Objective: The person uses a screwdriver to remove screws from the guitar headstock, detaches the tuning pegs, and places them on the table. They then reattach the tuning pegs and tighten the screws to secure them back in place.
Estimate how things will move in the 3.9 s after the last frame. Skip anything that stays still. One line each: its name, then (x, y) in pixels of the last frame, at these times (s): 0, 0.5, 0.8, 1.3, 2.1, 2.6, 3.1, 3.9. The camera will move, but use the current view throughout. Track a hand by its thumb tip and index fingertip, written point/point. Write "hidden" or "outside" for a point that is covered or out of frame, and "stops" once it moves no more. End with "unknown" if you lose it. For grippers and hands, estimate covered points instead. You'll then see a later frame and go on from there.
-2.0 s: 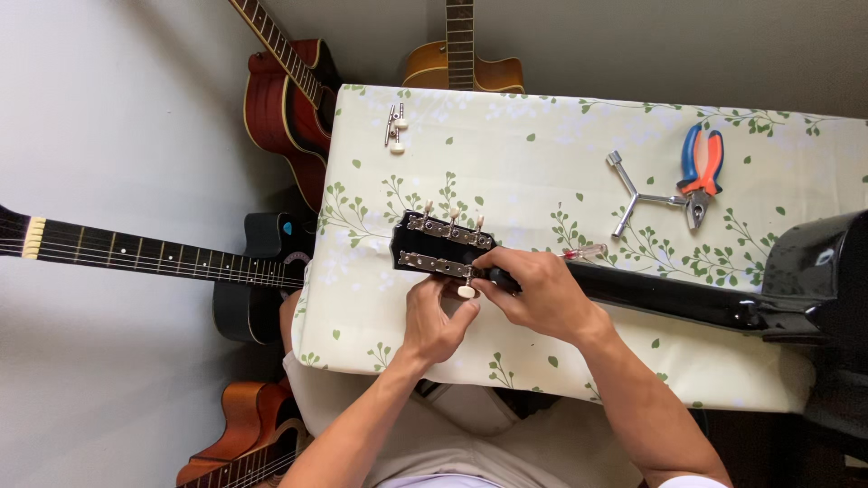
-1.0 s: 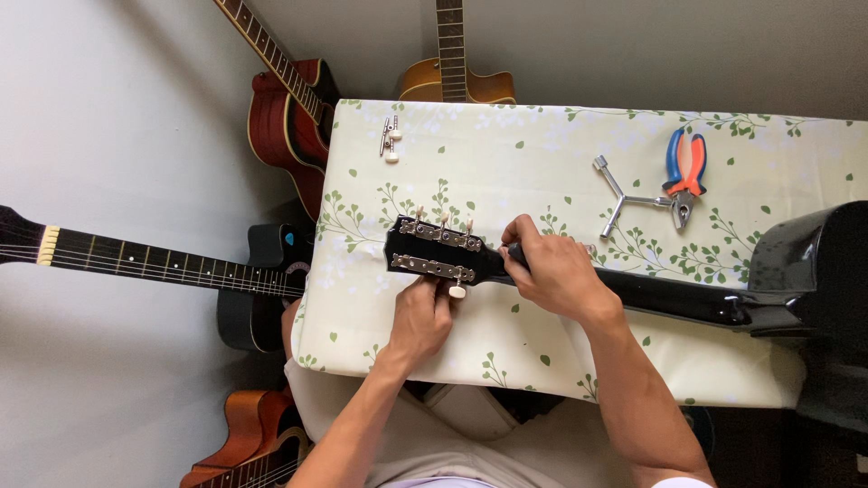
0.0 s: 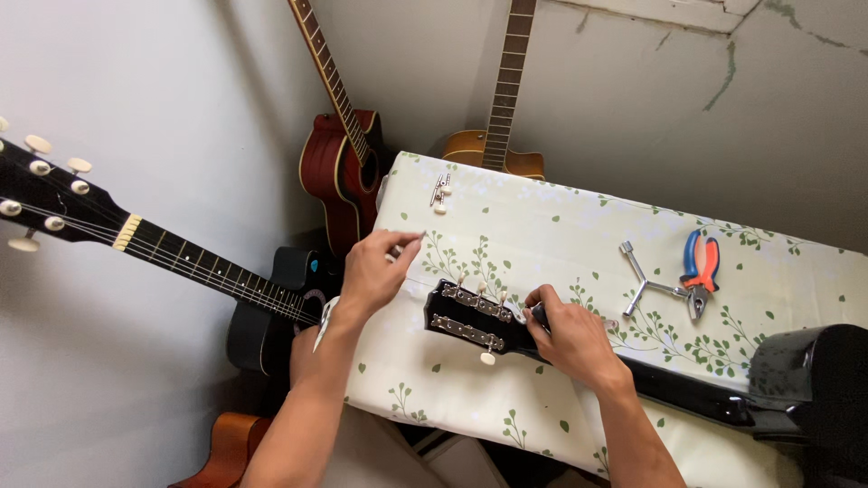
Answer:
black-handled screwdriver: (540, 313) (537, 300) (484, 233) (448, 211) (528, 376) (526, 371) (483, 239) (456, 229)
tuning peg with cream knob: (488, 357) (488, 357) (488, 357) (488, 357) (484, 360) (472, 290) (462, 228) (440, 219)
metal tuner string post: (419, 236) (426, 214) (427, 208) (429, 210) stops
left hand: (419, 244)/(421, 237) (429, 211)/(423, 215) (430, 212)/(422, 221) (418, 206)/(417, 207) (418, 207)/(420, 204) (418, 206)/(421, 203) (410, 197)/(413, 185) (416, 201)/(416, 190)
right hand: (531, 319)/(531, 308) (523, 303)/(525, 295) (469, 234)/(470, 224) (441, 215)/(437, 206) (486, 369)/(487, 362) (505, 370)/(509, 379) (469, 241)/(469, 241) (448, 232)/(446, 228)

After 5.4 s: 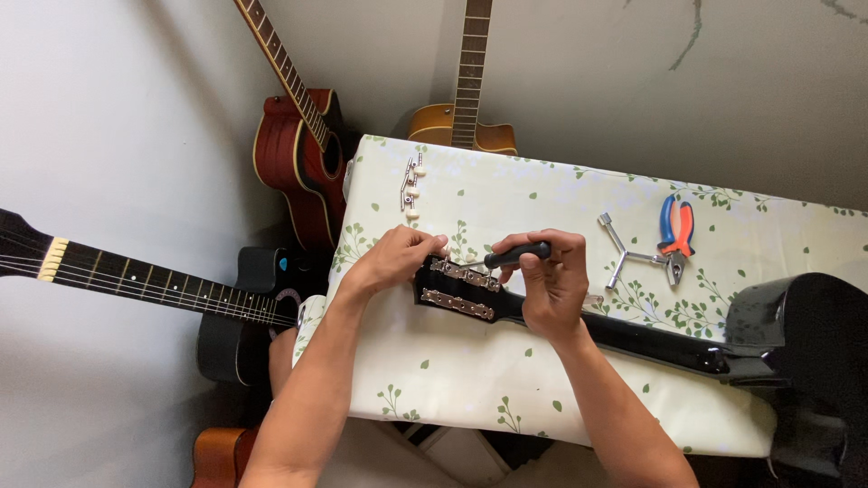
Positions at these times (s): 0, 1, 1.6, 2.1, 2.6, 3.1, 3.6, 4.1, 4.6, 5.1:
black-handled screwdriver: (505, 258) (465, 258) (464, 258) (470, 256) stops
left hand: (441, 247)/(426, 273) (442, 270)/(446, 268) (441, 271)/(450, 260) (446, 280)/(449, 274) (445, 278)/(450, 273) (442, 277)/(451, 272) (444, 275)/(453, 272) (446, 278)/(452, 272) (448, 278)/(451, 272) (452, 281)/(452, 274)
right hand: (527, 259)/(530, 240) (459, 259)/(471, 239) (474, 259)/(471, 247) (476, 257)/(481, 241) (482, 258)/(486, 250) (489, 250)/(487, 243) (486, 252)/(483, 244) (475, 261)/(477, 247) (481, 257)/(487, 243) (478, 266)/(486, 254)

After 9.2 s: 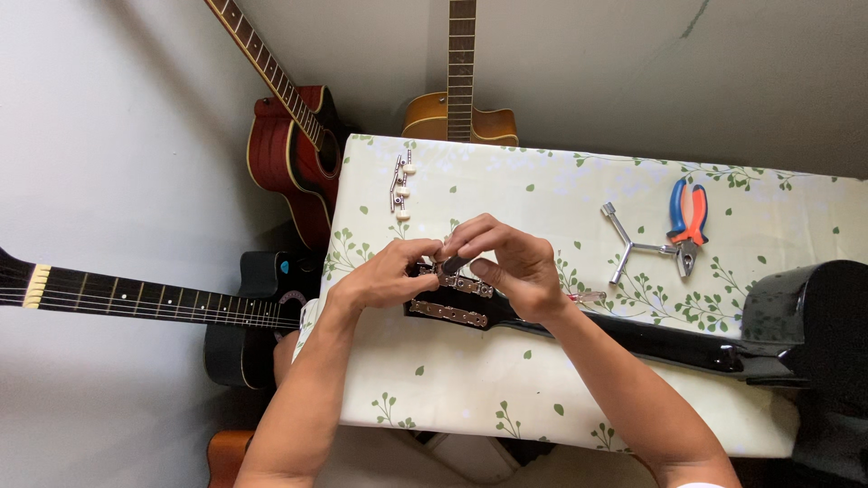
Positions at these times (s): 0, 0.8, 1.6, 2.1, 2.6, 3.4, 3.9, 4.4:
right hand: (470, 260)/(459, 259) (461, 274)/(467, 267) (472, 258)/(463, 257) (473, 256)/(464, 259) (467, 258)/(461, 254) (466, 268)/(469, 261) (464, 271)/(466, 260) (462, 277)/(468, 264)

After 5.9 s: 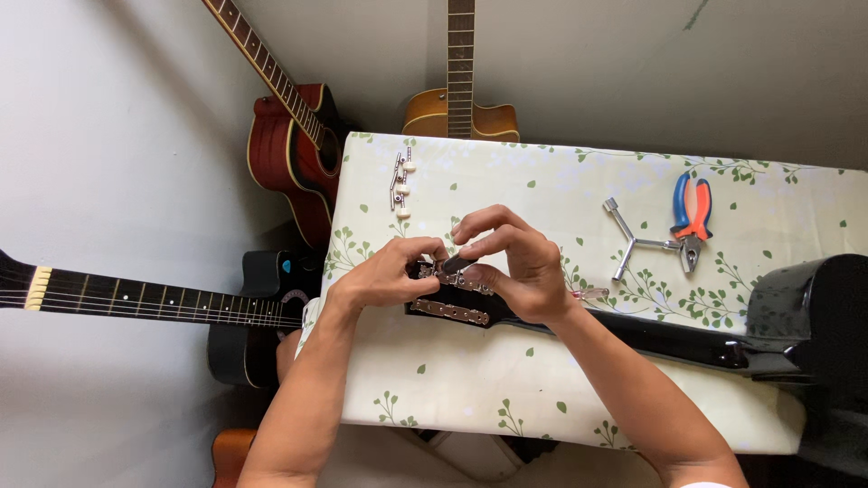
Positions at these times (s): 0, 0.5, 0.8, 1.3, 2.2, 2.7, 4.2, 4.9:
right hand: (465, 263)/(463, 255) (470, 258)/(466, 252) (464, 269)/(466, 262) (462, 274)/(465, 264) (465, 266)/(466, 263) (467, 281)/(467, 265) (463, 279)/(458, 262) (459, 278)/(462, 272)

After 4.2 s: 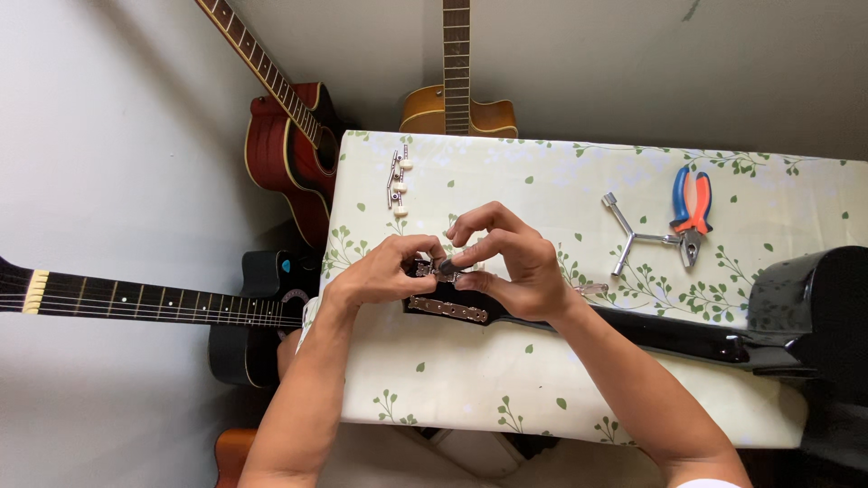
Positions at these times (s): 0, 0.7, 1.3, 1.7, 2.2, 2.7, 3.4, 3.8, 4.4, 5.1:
black-handled screwdriver: (446, 268) (448, 266) (448, 267) (450, 265) (472, 248) (498, 221) (522, 198) stops
left hand: (432, 281)/(437, 273) (432, 283)/(436, 273) (432, 279)/(437, 271) (431, 276)/(435, 272) (432, 277)/(440, 272) (432, 282)/(436, 272) (428, 279)/(433, 270) (404, 266)/(427, 247) (417, 276)/(437, 255) (385, 263)/(394, 249)
right hand: (458, 276)/(453, 260) (454, 275)/(457, 270) (453, 281)/(458, 264) (470, 257)/(456, 260) (473, 253)/(472, 230) (491, 229)/(488, 219) (441, 279)/(444, 283) (440, 277)/(440, 285) (436, 279)/(446, 279) (463, 241)/(461, 238)

